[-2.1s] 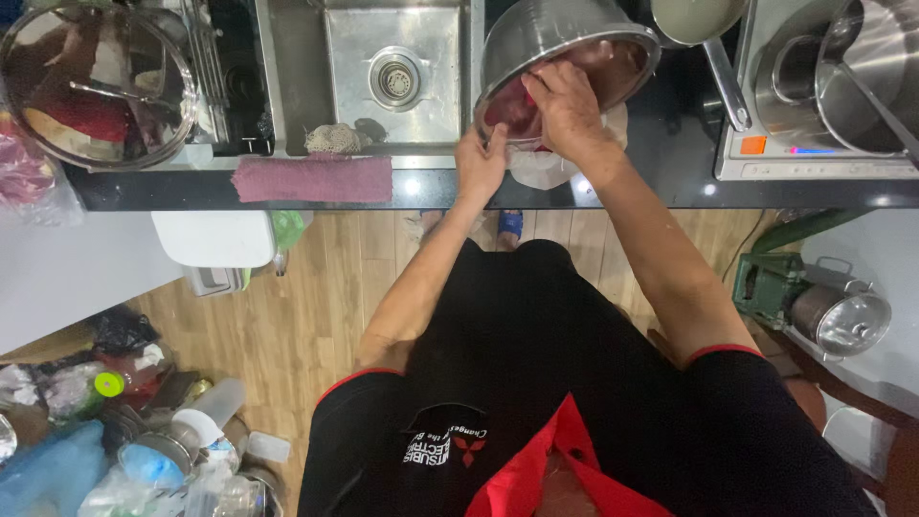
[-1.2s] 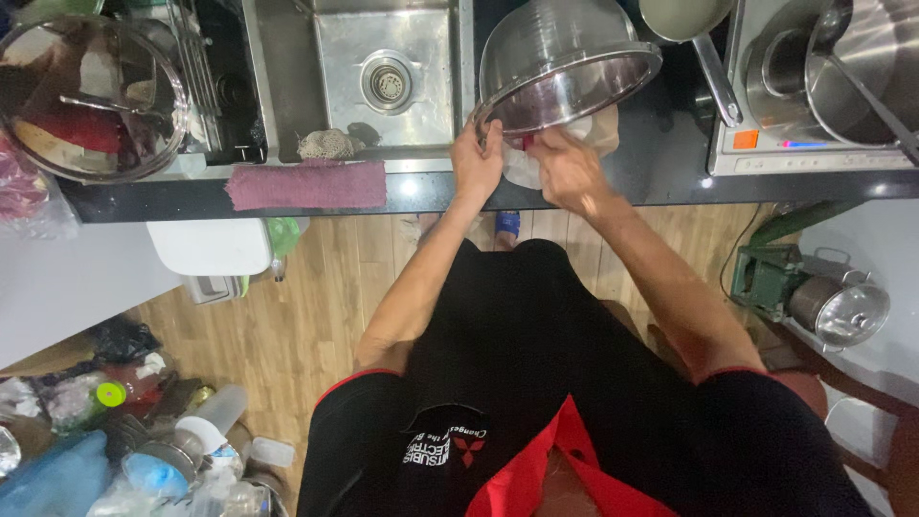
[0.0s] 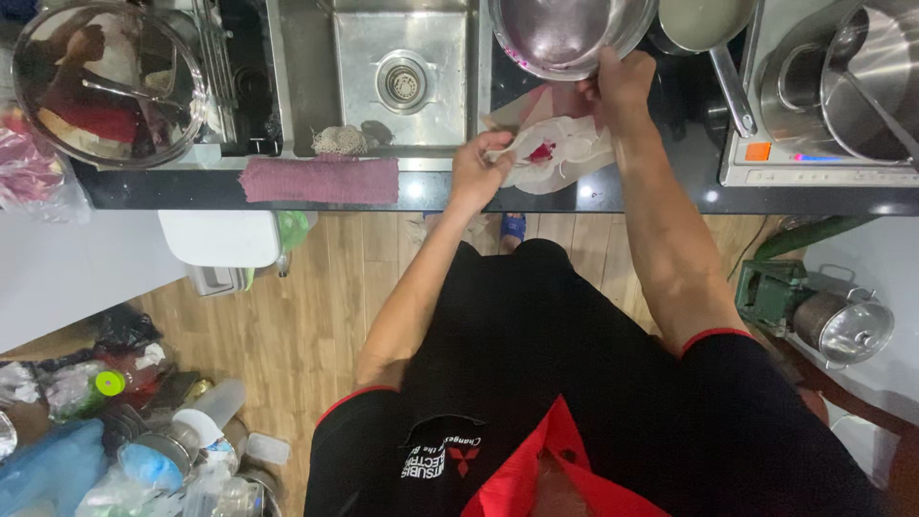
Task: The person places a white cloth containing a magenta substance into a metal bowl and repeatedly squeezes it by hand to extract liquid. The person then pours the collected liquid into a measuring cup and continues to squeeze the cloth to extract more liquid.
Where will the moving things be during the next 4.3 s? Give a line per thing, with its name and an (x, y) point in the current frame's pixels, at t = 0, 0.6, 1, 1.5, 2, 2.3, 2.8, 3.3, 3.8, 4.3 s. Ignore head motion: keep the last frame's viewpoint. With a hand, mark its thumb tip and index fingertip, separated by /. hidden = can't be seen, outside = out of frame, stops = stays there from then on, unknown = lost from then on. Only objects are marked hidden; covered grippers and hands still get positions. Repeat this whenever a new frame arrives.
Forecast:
white straining cloth with magenta pulp: (549, 144) (544, 142) (555, 136) (562, 123) (568, 103) (556, 112) (516, 156) (510, 154) (534, 135) (539, 133)
left hand: (511, 155)/(507, 137) (507, 147)/(505, 130) (492, 138)/(491, 115) (554, 145)/(557, 104) (557, 127)/(559, 81) (500, 140)/(528, 170) (498, 129)/(508, 136) (517, 169)/(533, 160) (547, 130)/(551, 123) (547, 143)/(555, 124)
right hand: (603, 51)/(589, 63) (566, 126)/(579, 100) (612, 125)/(609, 109) (557, 106)/(553, 93) (521, 122)/(525, 100) (590, 74)/(551, 94) (603, 176)/(574, 160) (556, 120)/(502, 123) (588, 75)/(548, 86) (580, 85)/(583, 79)

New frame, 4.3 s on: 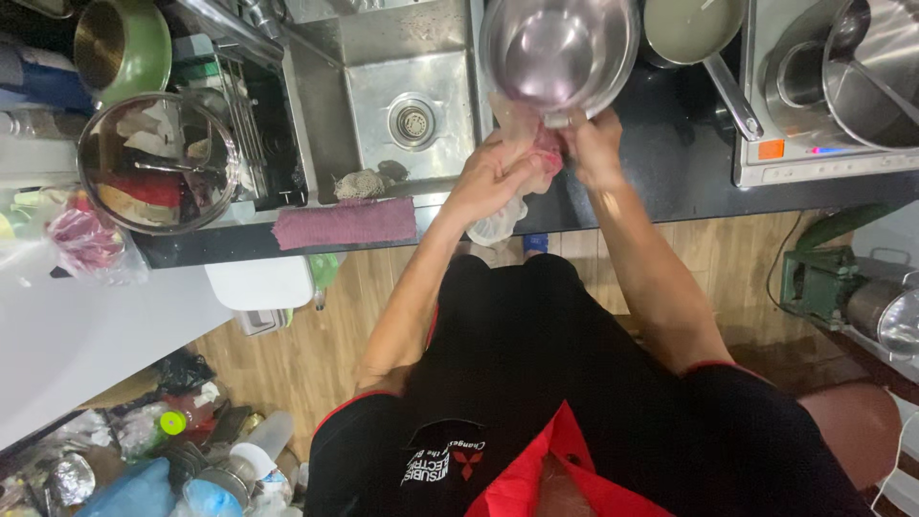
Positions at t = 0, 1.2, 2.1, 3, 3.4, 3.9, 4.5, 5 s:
stainless steel mixing bowl: (560, 46) (568, 134) stops
white straining cloth with magenta pulp: (526, 155) (553, 162) (550, 161) (554, 141) (561, 137) stops
left hand: (534, 164)/(541, 145) (546, 183)/(549, 153) (541, 180)/(544, 172) (545, 196)/(557, 170) (548, 201)/(560, 163) (542, 196)/(561, 164) (550, 205)/(561, 183) (546, 202)/(565, 167)
right hand: (570, 101)/(574, 94) (567, 126)/(553, 121) (567, 120)/(550, 127) (541, 138)/(532, 136) (542, 124)/(550, 122) (557, 130)/(566, 102) (560, 116)/(559, 117) (568, 107)/(559, 120)

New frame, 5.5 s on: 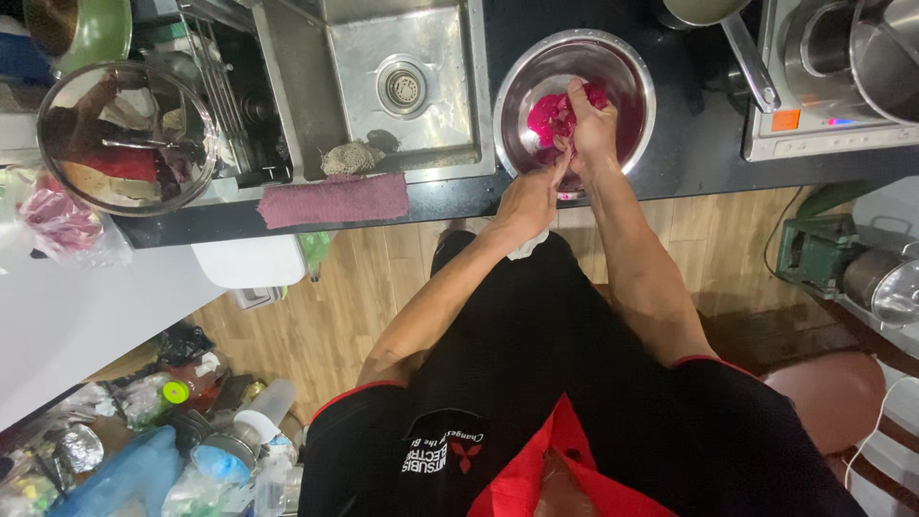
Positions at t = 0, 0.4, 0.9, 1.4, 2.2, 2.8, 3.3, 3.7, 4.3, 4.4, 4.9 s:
left hand: (553, 186)/(569, 151) (552, 186)/(558, 172) (551, 186)/(555, 174) (545, 182)/(545, 175) (546, 186)/(546, 179) (543, 180)/(550, 168) (545, 158)/(551, 132) (566, 175)/(575, 136) (572, 190)/(575, 146) (564, 191)/(571, 145) (560, 189)/(568, 145)
right hand: (577, 81)/(568, 95) (575, 81)/(567, 90) (581, 76)/(572, 93) (582, 80)/(568, 87) (589, 78)/(577, 95) (591, 83)/(583, 83) (569, 121)/(567, 100) (571, 123)/(571, 119) (592, 88)/(581, 95) (587, 85)/(577, 96) (583, 84)/(571, 104)

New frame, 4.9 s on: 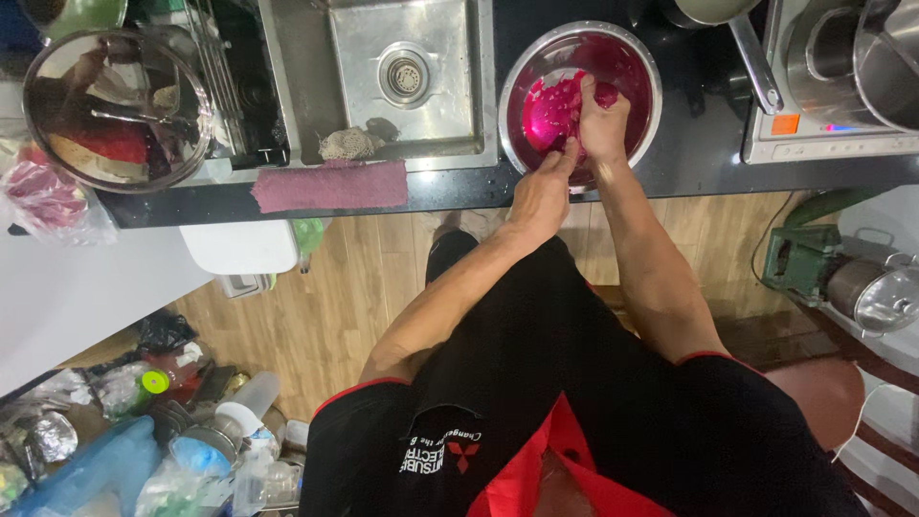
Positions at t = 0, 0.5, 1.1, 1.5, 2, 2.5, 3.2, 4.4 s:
white straining cloth with magenta pulp: (586, 112) (583, 109) (580, 108) (578, 108) (581, 107) (563, 112) (562, 105) (578, 104)
left hand: (561, 182)/(572, 137) (556, 174)/(569, 136) (555, 174)/(568, 134) (553, 171)/(565, 131) (553, 168)/(562, 129) (558, 139)/(567, 124) (547, 138)/(553, 129) (533, 138)/(537, 114)
right hand: (587, 76)/(575, 97) (584, 75)/(571, 95) (596, 63)/(575, 83) (594, 68)/(571, 81) (600, 61)/(580, 69) (548, 118)/(549, 89) (558, 92)/(558, 88) (586, 101)/(593, 58)

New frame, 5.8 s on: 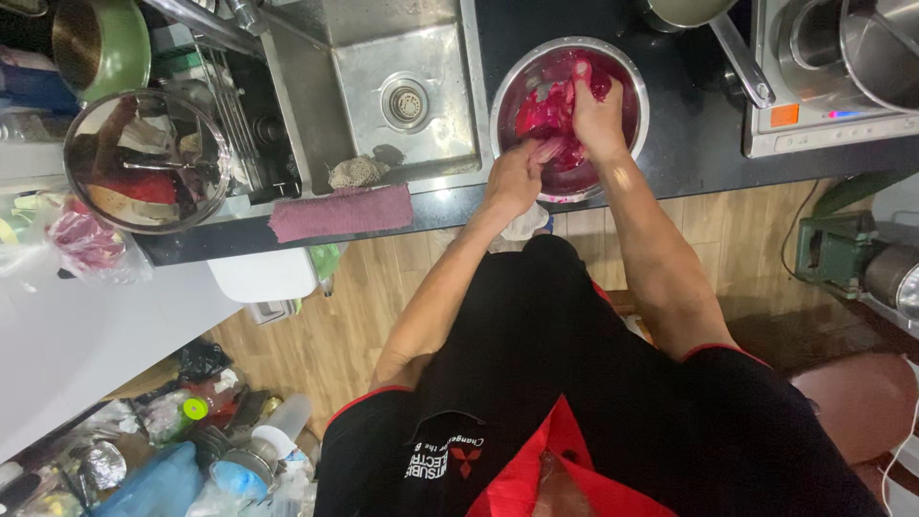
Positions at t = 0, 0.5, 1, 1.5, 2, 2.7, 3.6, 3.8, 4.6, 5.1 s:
white straining cloth with magenta pulp: (570, 118) (566, 118) (565, 119) (569, 119) (569, 121) (567, 120) (552, 138) (552, 138) (554, 133) (548, 123)
right hand: (578, 64)/(567, 87) (573, 69)/(564, 98) (574, 71)/(574, 75) (587, 65)/(570, 87) (587, 77)/(586, 83) (616, 71)/(571, 78) (551, 143)/(544, 131) (553, 143)/(545, 124) (550, 143)/(543, 118) (547, 112)/(544, 104)

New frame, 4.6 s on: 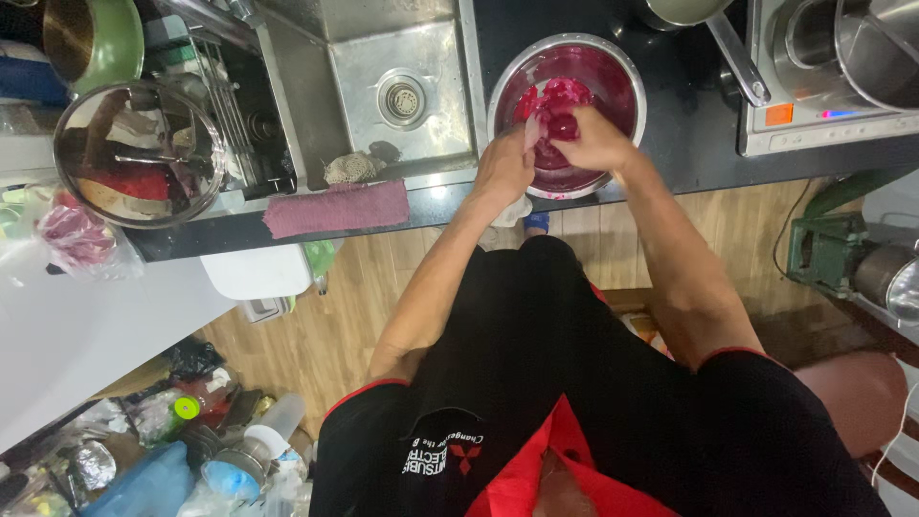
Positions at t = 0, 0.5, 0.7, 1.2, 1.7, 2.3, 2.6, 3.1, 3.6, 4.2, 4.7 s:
white straining cloth with magenta pulp: (553, 129) (547, 119) (546, 120) (550, 119) (552, 118) (547, 118) (547, 108) stops
left hand: (527, 151)/(529, 134) (528, 152)/(532, 130) (527, 152)/(524, 129) (530, 152)/(525, 137) (523, 147)/(522, 131) (531, 126)/(523, 121) (527, 130)/(523, 108) (532, 137)/(528, 123) (541, 139)/(537, 129) (541, 136)/(537, 130) (544, 133)/(541, 122)
right hand: (549, 140)/(542, 114) (546, 108)/(543, 100) (549, 114)/(543, 101) (553, 102)/(547, 104) (579, 90)/(555, 92) (542, 126)/(535, 103) (551, 127)/(545, 109) (551, 106)/(543, 96) (549, 87)/(540, 94) (552, 86)/(547, 82) (533, 106)/(533, 100)

